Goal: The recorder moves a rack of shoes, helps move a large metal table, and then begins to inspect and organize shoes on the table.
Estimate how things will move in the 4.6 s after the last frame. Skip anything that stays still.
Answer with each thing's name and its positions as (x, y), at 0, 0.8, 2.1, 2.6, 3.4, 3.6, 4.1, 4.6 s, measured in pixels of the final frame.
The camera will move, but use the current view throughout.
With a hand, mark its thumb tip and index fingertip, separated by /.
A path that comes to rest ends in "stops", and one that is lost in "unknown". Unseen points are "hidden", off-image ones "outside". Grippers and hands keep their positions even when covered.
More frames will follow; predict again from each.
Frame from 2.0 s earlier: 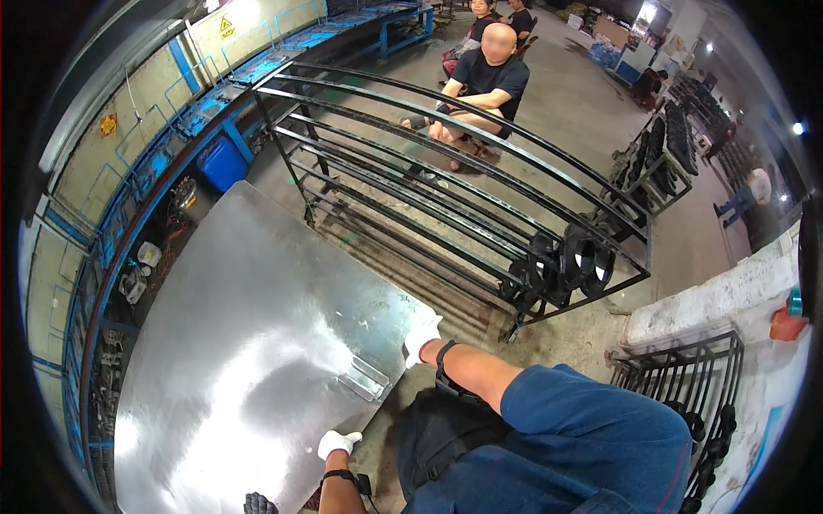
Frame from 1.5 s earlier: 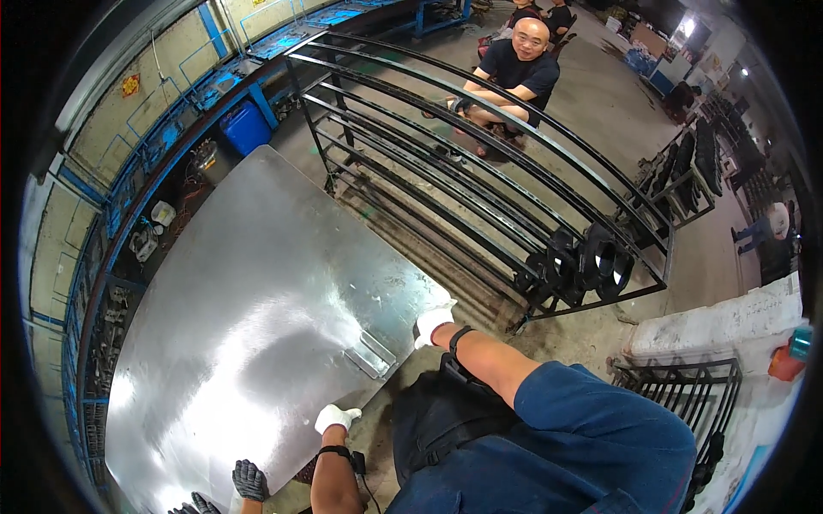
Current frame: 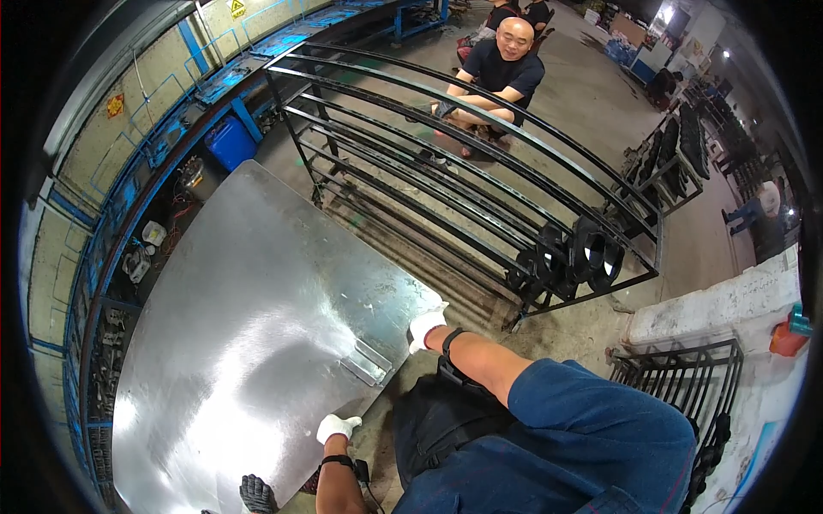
left hand: (363, 421)/(342, 428) (363, 420)/(341, 426) (362, 420)/(342, 424) (363, 418)/(344, 422) (364, 417)/(345, 421) (364, 417)/(344, 420) (355, 418)/(334, 419) (349, 419)/(328, 419)
right hand: (415, 350)/(423, 333) (415, 350)/(423, 333) (414, 348)/(418, 330) (418, 348)/(421, 331) (413, 341)/(422, 321) (414, 339)/(420, 319) (412, 345)/(422, 317) (578, 243)/(603, 230)

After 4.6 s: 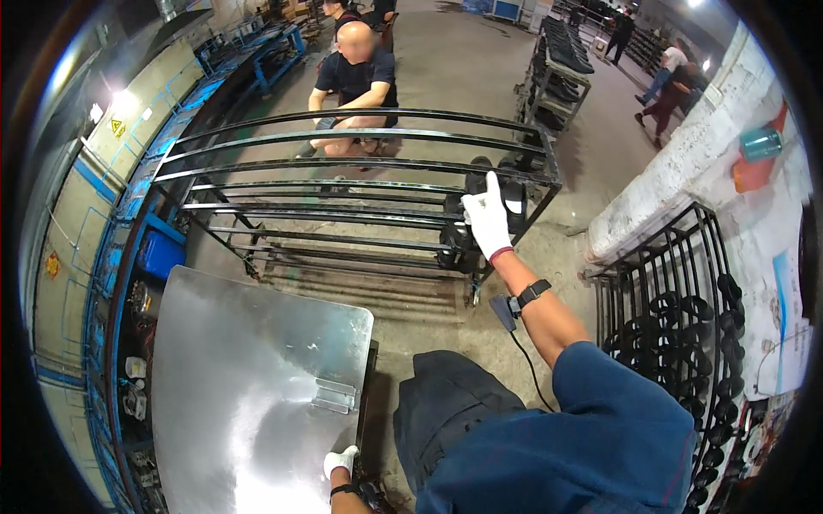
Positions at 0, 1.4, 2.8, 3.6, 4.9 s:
right hand: (466, 202)/(489, 177) (470, 194)/(492, 163) (479, 190)/(494, 158) (478, 190)/(493, 157) (376, 347)/(382, 336)

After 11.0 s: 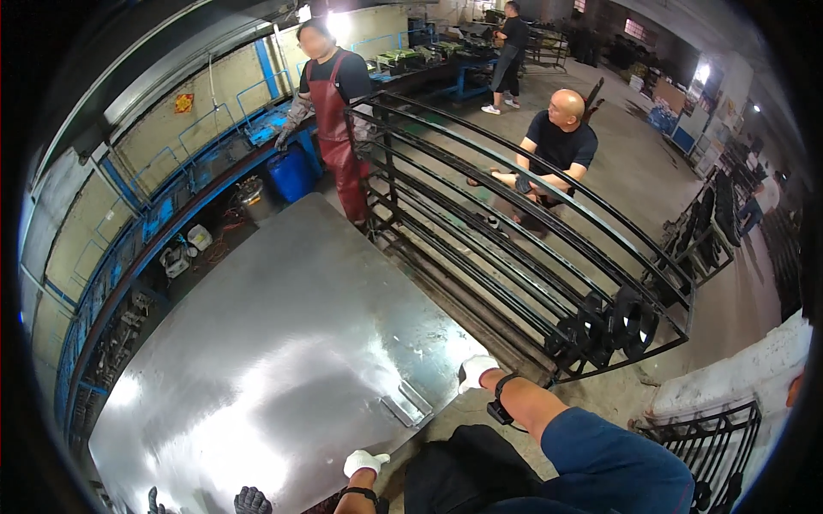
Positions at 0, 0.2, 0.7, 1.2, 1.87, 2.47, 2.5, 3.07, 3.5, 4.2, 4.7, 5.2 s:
right hand: (463, 391)/(471, 376) (463, 390)/(471, 375) (461, 391)/(469, 375) (744, 350)/(733, 222) (718, 383)/(715, 316) (720, 397)/(712, 318) (718, 399)/(711, 321) (708, 370)/(688, 295) (519, 339)/(502, 315) (453, 350)/(457, 365) (454, 348)/(456, 367) (448, 356)/(450, 375)

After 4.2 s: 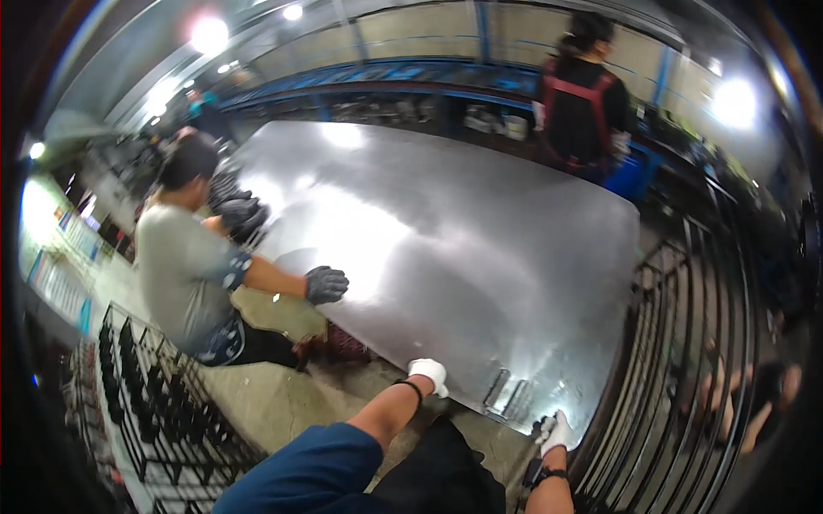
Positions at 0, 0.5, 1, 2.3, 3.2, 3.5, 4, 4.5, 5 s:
left hand: (443, 395)/(433, 380) (442, 395)/(431, 382) (433, 397)/(418, 379) stops

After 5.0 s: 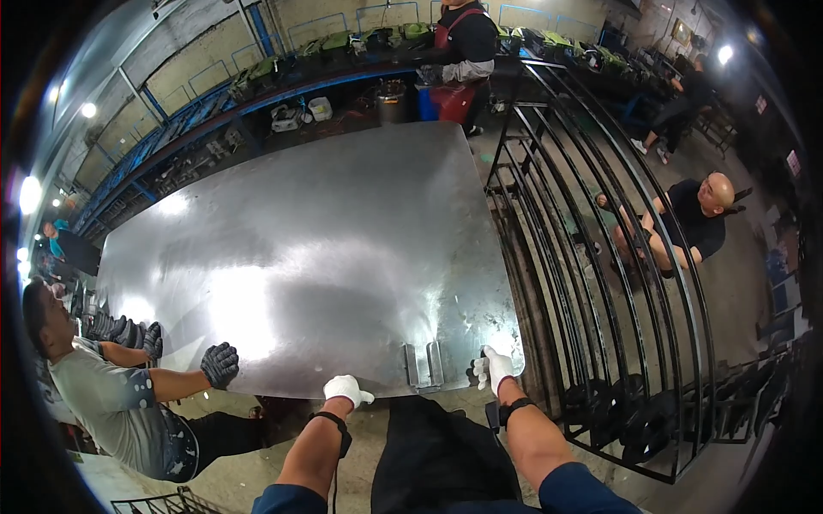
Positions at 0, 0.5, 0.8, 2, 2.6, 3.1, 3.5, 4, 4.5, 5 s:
black leather shoe: hidden (432, 114) (449, 170) (424, 340) (489, 416) (477, 317) stops
black leather shoe: hidden (401, 201) (401, 201) (401, 201) (401, 201) (401, 201) (401, 201) (414, 232) (412, 334) (412, 331)
silver metal shoe last: hidden hidden hidden hidden (437, 344) (430, 357) (361, 288) (220, 264) stops
left hand: (373, 398)/(351, 391) (370, 395)/(349, 392) (370, 375)/(359, 380) (410, 301)/(418, 307) (422, 339)/(418, 315) (421, 317)/(430, 321) (357, 291)/(367, 284) (355, 277)/(352, 268) (395, 295)/(397, 308) (387, 284)/(385, 275)
right hand: (486, 346)/(476, 362) (466, 262)/(455, 270) (458, 169)/(453, 177) (412, 335)/(422, 302) (484, 457)/(500, 443) (450, 392)/(462, 375) (397, 285)/(409, 269) (421, 252)/(429, 250) (408, 360)/(450, 331) (405, 343)/(427, 305)

